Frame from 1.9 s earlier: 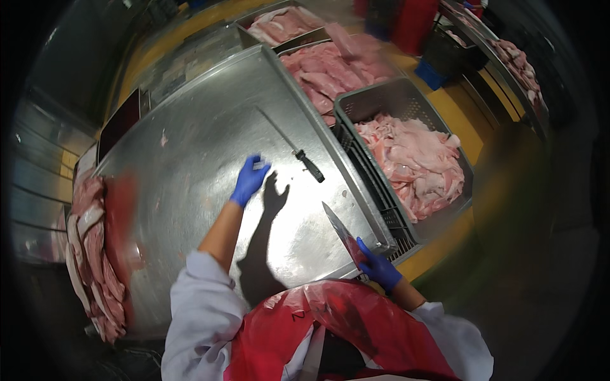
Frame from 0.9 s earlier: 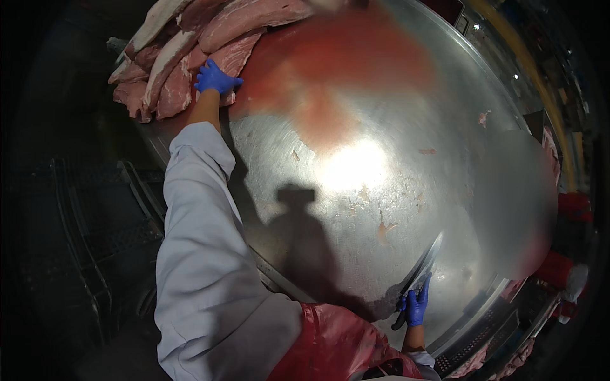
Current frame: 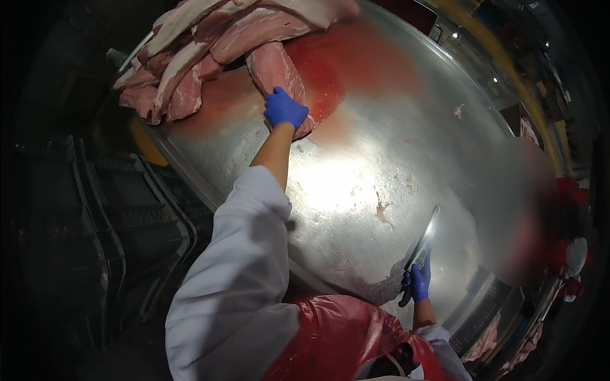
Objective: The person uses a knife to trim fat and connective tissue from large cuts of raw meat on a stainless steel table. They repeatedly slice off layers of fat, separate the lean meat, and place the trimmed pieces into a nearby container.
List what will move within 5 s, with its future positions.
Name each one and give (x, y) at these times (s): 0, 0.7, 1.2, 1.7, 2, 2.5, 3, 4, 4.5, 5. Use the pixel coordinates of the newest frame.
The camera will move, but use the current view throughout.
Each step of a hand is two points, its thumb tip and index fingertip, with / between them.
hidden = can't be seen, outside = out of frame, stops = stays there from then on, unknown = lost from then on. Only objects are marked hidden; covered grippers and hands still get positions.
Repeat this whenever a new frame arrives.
large black-handled knife: (421, 253) (421, 285) (436, 304) (468, 237) (459, 234) (461, 234) (449, 244) (420, 341) (442, 330) (460, 278)
long raw pork loin: (281, 88) (380, 210) (428, 244) (454, 259) (455, 256) (453, 253) (452, 249) (432, 230) (417, 267) (427, 271)
left hand: (302, 109)/(276, 92) (387, 230)/(389, 224) (403, 244)/(416, 200) (445, 239)/(461, 223) (444, 240)/(460, 224) (446, 241)/(462, 226) (448, 233)/(462, 218) (440, 217)/(440, 191) (438, 239)/(434, 232) (465, 235)/(463, 229)
right hand: (412, 268)/(428, 252) (415, 293)/(429, 279) (426, 312)/(434, 304) (464, 238)/(480, 230) (458, 234)/(474, 225) (460, 237)/(473, 226) (452, 243)/(464, 228) (406, 353)/(425, 340) (433, 338)/(452, 326) (455, 283)/(471, 271)

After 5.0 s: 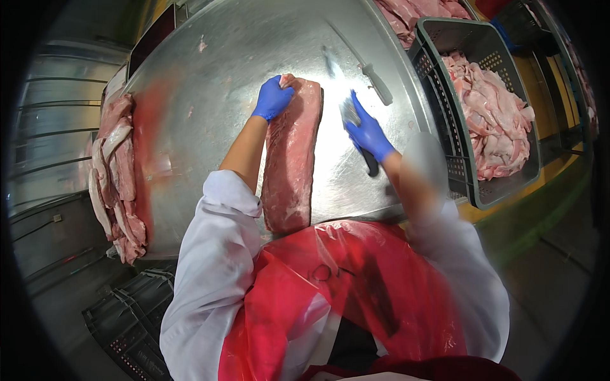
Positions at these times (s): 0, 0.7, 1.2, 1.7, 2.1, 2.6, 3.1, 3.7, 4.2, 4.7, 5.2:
large black-handled knife: (349, 112) (338, 136) (338, 179) (310, 144) (313, 206) (282, 211) (258, 232) (319, 114) (281, 139) (267, 122) (263, 146)
long raw pork loin: (292, 154) (289, 158) (289, 158) (286, 169) (275, 175) (275, 175) (275, 175) (278, 168) (292, 174) stops
thin strip of meat trimming: hidden (264, 104) (206, 172) (235, 196) (231, 196) (227, 212) (195, 278) hidden hidden hidden hidden
left hand: (292, 87)/(291, 84) (263, 79)/(264, 76) (183, 154)/(185, 145) (267, 186)/(262, 184) (254, 188)/(253, 183) (213, 207)/(211, 204) (173, 292)/(171, 287) (265, 176)/(245, 166) (227, 185)/(220, 182) (217, 239)/(214, 233) (211, 241)/(210, 233)
right hand: (349, 123)/(354, 91) (337, 138)/(310, 122) (349, 184)/(328, 164) (312, 151)/(304, 124) (300, 207)/(280, 186) (283, 219)/(262, 200) (267, 235)/(244, 228) (315, 118)/(311, 95) (291, 147)/(270, 125) (284, 120)/(258, 122) (286, 149)/(263, 142)

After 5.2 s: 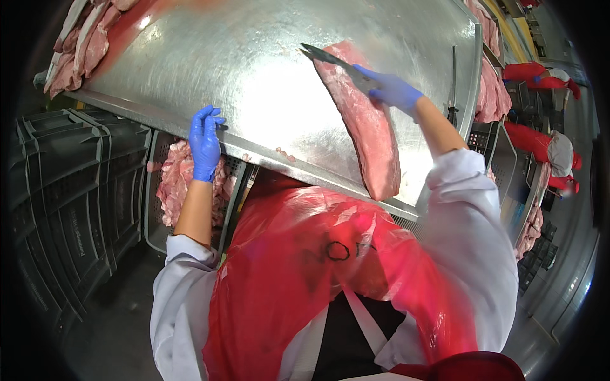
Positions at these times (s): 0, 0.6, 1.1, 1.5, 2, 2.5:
large black-handled knife: (360, 78) (399, 168) (350, 88) (357, 125) (365, 94) (356, 76)
left hand: (209, 118)/(212, 108) (306, 121)/(297, 122) (328, 85)/(328, 88) (316, 81)/(317, 83) (327, 91)/(317, 89) (327, 88)/(325, 89)
right hand: (381, 101)/(363, 75) (410, 185)/(407, 155) (363, 114)/(360, 85) (366, 143)/(362, 113) (374, 123)/(373, 92) (358, 95)/(360, 65)

